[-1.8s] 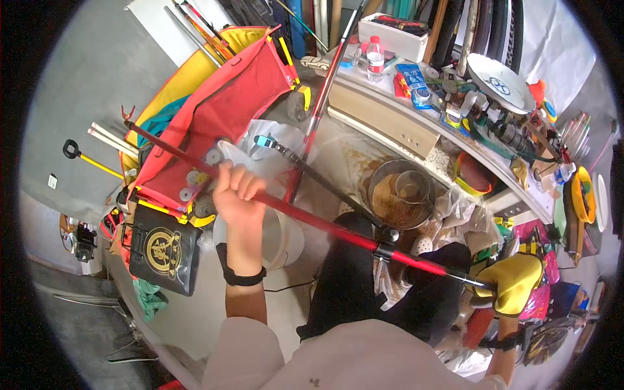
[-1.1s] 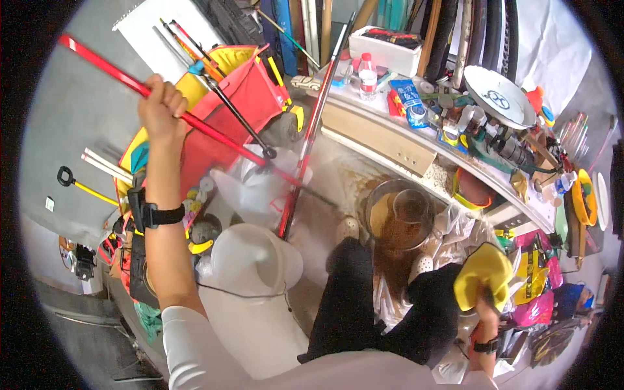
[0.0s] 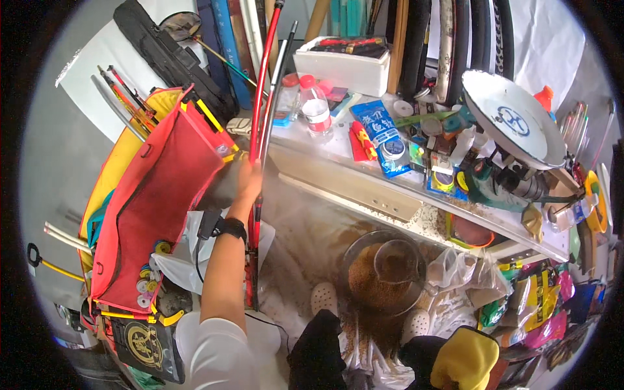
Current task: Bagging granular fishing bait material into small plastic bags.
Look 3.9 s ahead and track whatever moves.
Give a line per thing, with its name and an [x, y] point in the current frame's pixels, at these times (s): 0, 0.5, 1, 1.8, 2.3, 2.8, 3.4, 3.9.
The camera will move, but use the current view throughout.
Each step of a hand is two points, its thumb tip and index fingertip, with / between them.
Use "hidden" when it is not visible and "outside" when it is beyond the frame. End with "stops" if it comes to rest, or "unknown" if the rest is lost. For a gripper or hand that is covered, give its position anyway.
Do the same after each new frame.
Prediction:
red fishing rod holder pole: [254, 151] [274, 159] [284, 156] [278, 191] stops
yellow and gray cloth: hidden hidden hidden [454, 354] [493, 328] [525, 318] [517, 333] [517, 333]
left hand: [258, 159]/[252, 154] [278, 163]/[271, 157] [285, 169]/[280, 159] [381, 337]/[385, 326] [383, 342]/[386, 333] [389, 340]/[390, 333] [412, 327]/[422, 313] [407, 338]/[417, 323]

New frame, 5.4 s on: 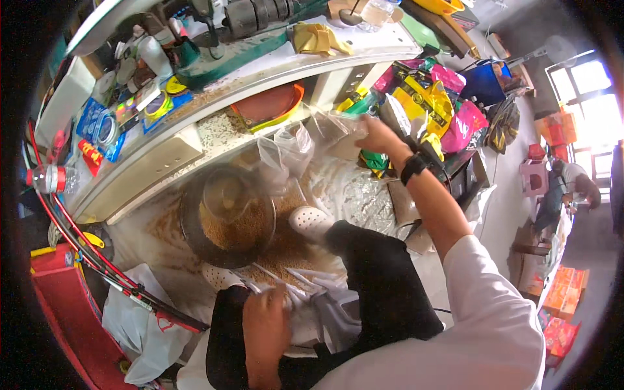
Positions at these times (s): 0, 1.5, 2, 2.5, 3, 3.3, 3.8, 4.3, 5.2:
yellow and gray cloth: [432, 148] [432, 148] [432, 148] [432, 148] [424, 160] stops
left hand: [281, 312]/[279, 287] [310, 330]/[306, 306] [313, 330]/[307, 304] [311, 331]/[307, 303] [311, 330]/[307, 302] [311, 329]/[306, 302] [310, 329]/[307, 301] [310, 330]/[306, 304] [303, 312]/[299, 291]
right hand: [357, 143]/[361, 118] [353, 134]/[358, 125] [356, 126]/[358, 124] [388, 164]/[384, 157] [412, 179]/[424, 167] [378, 170]/[388, 163] [374, 148]/[384, 130] [377, 177]/[378, 173] [293, 201]/[291, 192]

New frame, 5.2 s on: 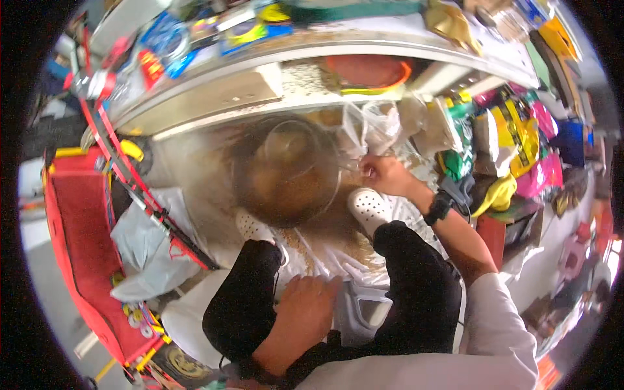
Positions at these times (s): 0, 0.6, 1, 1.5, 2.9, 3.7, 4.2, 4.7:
clear plastic measuring scoop: [291, 151] [313, 151] [301, 171] [282, 185] [299, 113] hidden hidden hidden
left hand: [330, 304]/[336, 281] [328, 300]/[330, 283] [331, 302]/[333, 291] [332, 291]/[333, 284] [331, 275]/[337, 260] [329, 267]/[330, 257] stops
right hand: [363, 180]/[364, 169] [341, 180]/[335, 165] [337, 202]/[334, 191] [312, 198]/[314, 199] [449, 290]/[410, 275] unknown

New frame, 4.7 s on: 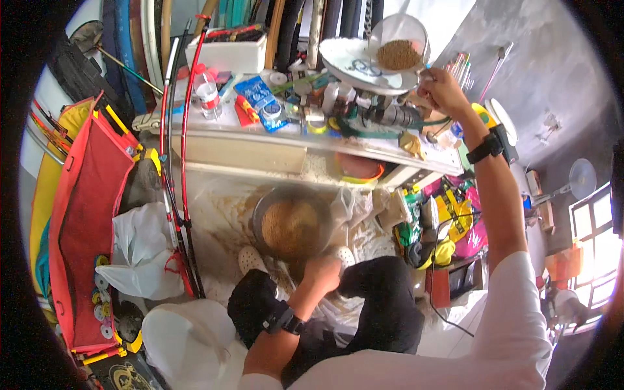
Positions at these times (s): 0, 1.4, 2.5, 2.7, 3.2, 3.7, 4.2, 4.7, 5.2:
clear plastic measuring scoop: [399, 45] [397, 37] [399, 30] [328, 163] [294, 192] [292, 191] [302, 196] [308, 196] [311, 196]
left hand: [334, 273]/[332, 270] [335, 271]/[335, 268] [346, 258]/[347, 243] [339, 238]/[346, 218] [326, 235]/[330, 230] [319, 235]/[322, 229] [323, 241]/[325, 236] [327, 243]/[329, 237] [330, 244]/[332, 238]
right hand: [423, 84]/[418, 80] [424, 79]/[423, 72] [425, 104]/[424, 87] [367, 216]/[360, 212] [341, 233]/[336, 232] [388, 119]/[395, 98] [389, 110]/[392, 88] [402, 107]/[410, 92] [403, 129]/[403, 123]

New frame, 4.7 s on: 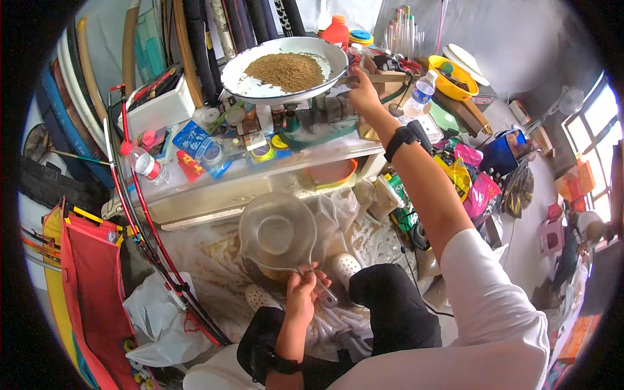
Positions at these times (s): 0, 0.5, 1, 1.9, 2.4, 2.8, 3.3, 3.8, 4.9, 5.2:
clear plastic measuring scoop: [278, 231] [281, 230] [290, 226] [295, 216] [293, 230] [293, 240] [279, 244] stops
white enamel scale pan: [285, 69] [284, 68] [284, 68] [348, 166] [352, 197] [319, 175] [293, 175] [293, 166] stops
left hand: [313, 273]/[315, 265] [316, 273]/[318, 265] [321, 272]/[323, 263] [321, 266]/[325, 258] [325, 273]/[324, 270] [320, 276]/[314, 269] [307, 280]/[302, 276] [302, 284]/[298, 283] stops
right hand: [350, 92]/[354, 72] [355, 121]/[353, 115] [370, 105]/[359, 113] [429, 194]/[406, 184] [398, 238]/[393, 215] [360, 222]/[356, 198] [337, 217]/[334, 196] [338, 211]/[332, 192] stops

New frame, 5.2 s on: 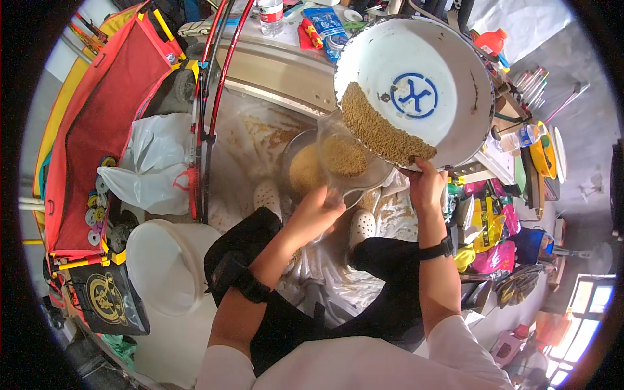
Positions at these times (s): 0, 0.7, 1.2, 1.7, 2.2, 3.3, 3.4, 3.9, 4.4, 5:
clear plastic measuring scoop: [351, 154] [355, 153] [355, 153] [352, 157] [355, 155] [365, 157] [359, 156] [361, 152] [359, 142] [367, 118]
white enamel scale pan: [413, 95] [409, 94] [388, 105] [388, 100] [464, 75] [460, 28] stops
left hand: [344, 205]/[340, 200] [347, 205]/[342, 201] [346, 206]/[341, 203] [342, 208]/[337, 205] [345, 210]/[341, 206] [351, 211]/[346, 209] [349, 211]/[343, 209] [352, 210]/[349, 203] [346, 206]/[349, 196] [347, 199]/[341, 177]
right hand: [420, 161]/[426, 143] [419, 160]/[426, 145] [418, 159]/[423, 147] [415, 159]/[421, 146] [472, 150]/[469, 130] [492, 67]/[481, 68] [458, 115]/[457, 117] [358, 201]/[343, 201] [342, 186]/[335, 186] [370, 174]/[365, 175]

